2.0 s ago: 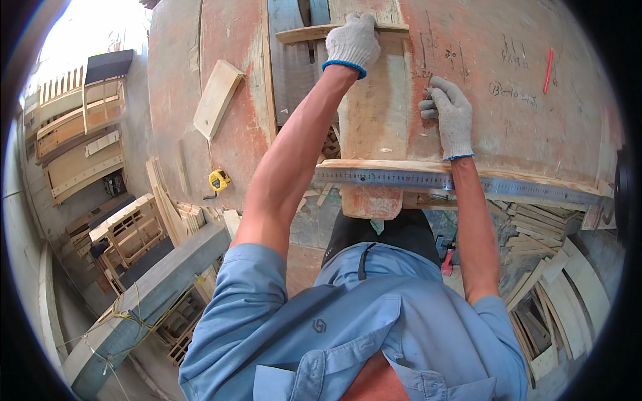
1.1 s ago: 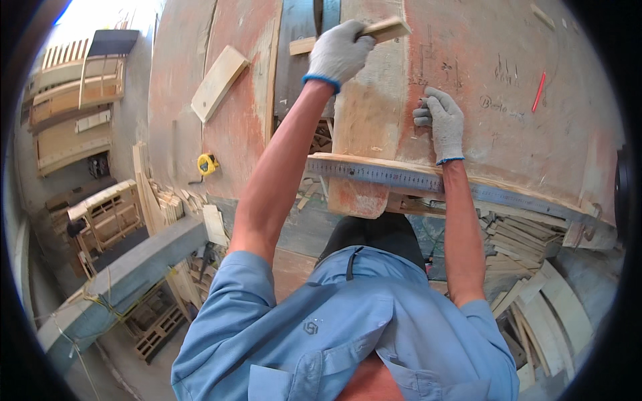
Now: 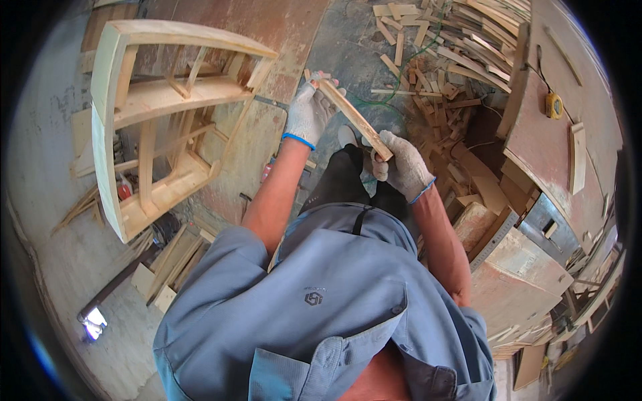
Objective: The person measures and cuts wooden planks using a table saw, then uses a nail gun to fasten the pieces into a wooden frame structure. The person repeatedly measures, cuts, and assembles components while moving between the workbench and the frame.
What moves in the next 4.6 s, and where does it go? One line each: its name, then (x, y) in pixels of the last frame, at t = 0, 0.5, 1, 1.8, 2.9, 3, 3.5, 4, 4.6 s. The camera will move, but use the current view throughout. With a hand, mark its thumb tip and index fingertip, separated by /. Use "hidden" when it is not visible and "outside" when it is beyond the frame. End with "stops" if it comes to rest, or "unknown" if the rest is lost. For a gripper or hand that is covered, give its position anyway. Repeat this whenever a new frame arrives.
short pale wooden strip: (353, 117) (343, 111) (281, 156) (296, 155) stops
yellow tape measure: (554, 105) (554, 105) (554, 105) (554, 105) (550, 114) (557, 114) (346, 155) (309, 158) (285, 183)
left hand: (311, 79)/(326, 76) (280, 130)/(287, 124) (263, 163)/(266, 163) (252, 157)/(253, 160) (345, 147)/(347, 146) (367, 144)/(370, 139) (346, 142)/(351, 131) (298, 148)/(313, 140) (288, 179)/(292, 173)
right hand: (384, 132)/(376, 145) (373, 81)/(339, 99) (352, 125)/(351, 135) (381, 148)/(379, 155) (542, 94)/(547, 93) (545, 99)/(553, 100) (352, 131)/(351, 149) (314, 140)/(312, 135) (285, 191)/(279, 173)

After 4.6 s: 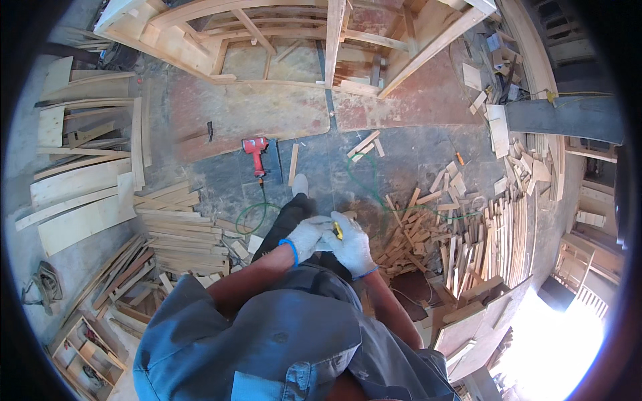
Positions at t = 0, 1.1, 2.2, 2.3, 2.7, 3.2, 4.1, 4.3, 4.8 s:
yellow tape measure: (338, 232) (294, 220) (320, 98) (320, 97) (327, 101) (278, 114) (371, 377) (361, 380) hidden
left hand: (332, 224)/(338, 221) (217, 116)/(220, 116) (230, 158)/(233, 161) (230, 157)/(233, 160) (230, 153)/(233, 156) (226, 155)/(228, 159) (311, 188)/(310, 191) (328, 199)/(326, 200) (346, 211)/(343, 213)
right hand: (327, 233)/(335, 214) (306, 239)/(306, 226) (330, 107)/(338, 108) (331, 106)/(338, 107) (337, 110)/(343, 111) (289, 141)/(292, 139) (366, 368)/(367, 373) (360, 372)/(357, 377) (379, 261)/(377, 261)

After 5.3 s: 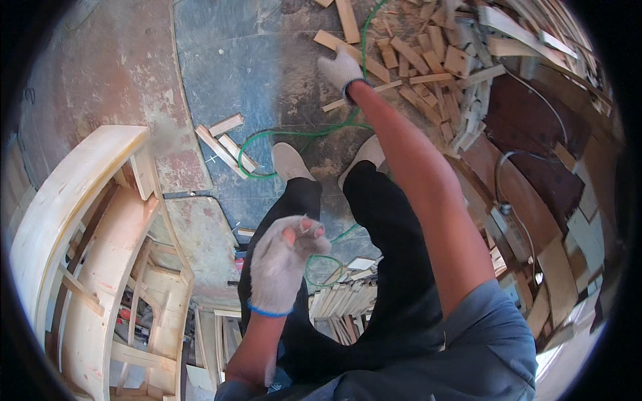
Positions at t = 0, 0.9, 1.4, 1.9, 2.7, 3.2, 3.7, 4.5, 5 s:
rough-grained golden wooden strip: (351, 55) (314, 137) (277, 87) (273, 85) (279, 51) outside hidden (613, 213) (574, 272)
smooth tan wooden strip: (347, 18) (347, 18) (347, 18) (342, 6) outside hidden hidden hidden hidden
left hand: (288, 229)/(307, 223) (313, 143)/(337, 122) (282, 68)/(289, 68) (274, 58)/(283, 59) outside/(296, 11) unknown
right hand: (321, 60)/(338, 48) (395, 149)/(367, 158) (357, 93)/(350, 101) (338, 40)/(355, 38) (392, 33)/(351, 29) unknown

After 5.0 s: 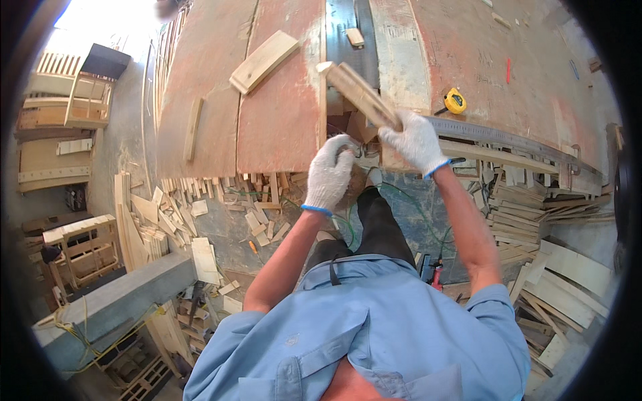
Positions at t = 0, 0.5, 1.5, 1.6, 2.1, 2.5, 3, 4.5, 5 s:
rough-grained golden wooden strip: (361, 96) (372, 62) (371, 60) (371, 62) (373, 52) (371, 46) (372, 44) (368, 40) (366, 34)
smooth tan wooden strip: (370, 93) (401, 35) (403, 24) (402, 29) (411, 22) (409, 19) (410, 18) (392, 7) (388, 7)
left hand: (349, 151)/(347, 140) (405, 149)/(404, 145) (395, 63)/(397, 49) (390, 64)/(393, 52) (386, 58)/(388, 48) (384, 49)/(385, 40) (385, 48)/(387, 39) (389, 40)/(392, 35) (387, 35)/(388, 31)
right hand: (381, 131)/(392, 121) (384, 88)/(394, 85) (404, 62)/(403, 50) (420, 64)/(420, 53) (421, 65)/(414, 55) (417, 58)/(412, 48) (417, 58)/(412, 47) (402, 44)/(402, 36) (399, 38)/(401, 32)

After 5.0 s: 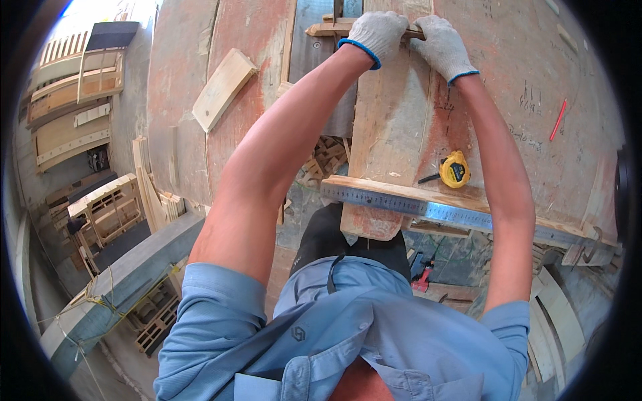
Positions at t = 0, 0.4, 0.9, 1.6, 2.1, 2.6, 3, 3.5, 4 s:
rough-grained golden wooden strip: (363, 31) (384, 66) (325, 136) (284, 199) (263, 214) (258, 222) (263, 224) (270, 219) (263, 212)
smooth tan wooden strip: (369, 23) (390, 65) (328, 147) (274, 211) (256, 226) (248, 236) (249, 239) stops
left hand: (394, 35)/(398, 28) (403, 81)/(412, 74) (314, 154)/(313, 129) (234, 231)/(256, 203) (223, 254)/(227, 231) (232, 254)/(225, 245) (234, 251)/(232, 243) (234, 249)/(239, 236) (238, 252)/(227, 244)
right hand: (413, 40)/(418, 30) (413, 93)/(426, 89) (333, 190)/(344, 168) (286, 242)/(286, 242) (268, 257)/(274, 252) (262, 261)/(268, 258) (263, 263)/(270, 259) (267, 261)/(275, 258) (269, 261)/(273, 256)

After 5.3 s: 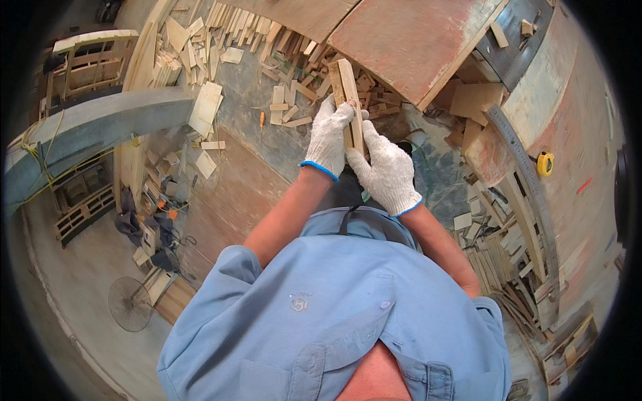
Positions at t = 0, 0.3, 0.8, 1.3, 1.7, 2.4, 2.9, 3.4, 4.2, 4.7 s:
rough-grained golden wooden strip: (342, 112) (338, 114) (347, 205) (336, 266) (323, 254) (323, 254) hidden hidden hidden hidden
smooth tan wooden strip: (353, 108) (341, 111) (338, 210) (331, 272) hidden hidden hidden hidden hidden hidden
narrow light wooden slat: outside outside outside outside outside outside outside outside (305, 72) (305, 72)
left hand: (346, 101)/(351, 98) (330, 110)/(337, 104) (333, 211)/(335, 207) (335, 280)/(327, 283) (359, 261)/(362, 260) (350, 239)/(351, 234) (347, 182)/(350, 177) (335, 110)/(341, 108) (324, 114)/(324, 115) (324, 65)/(330, 67)
right hand: (351, 153)/(366, 121) (349, 151)/(359, 124) (397, 171)/(399, 171) (410, 174)/(416, 177) (390, 193)/(395, 193) (385, 170)/(388, 172) (345, 43)/(346, 34) outside outside outside

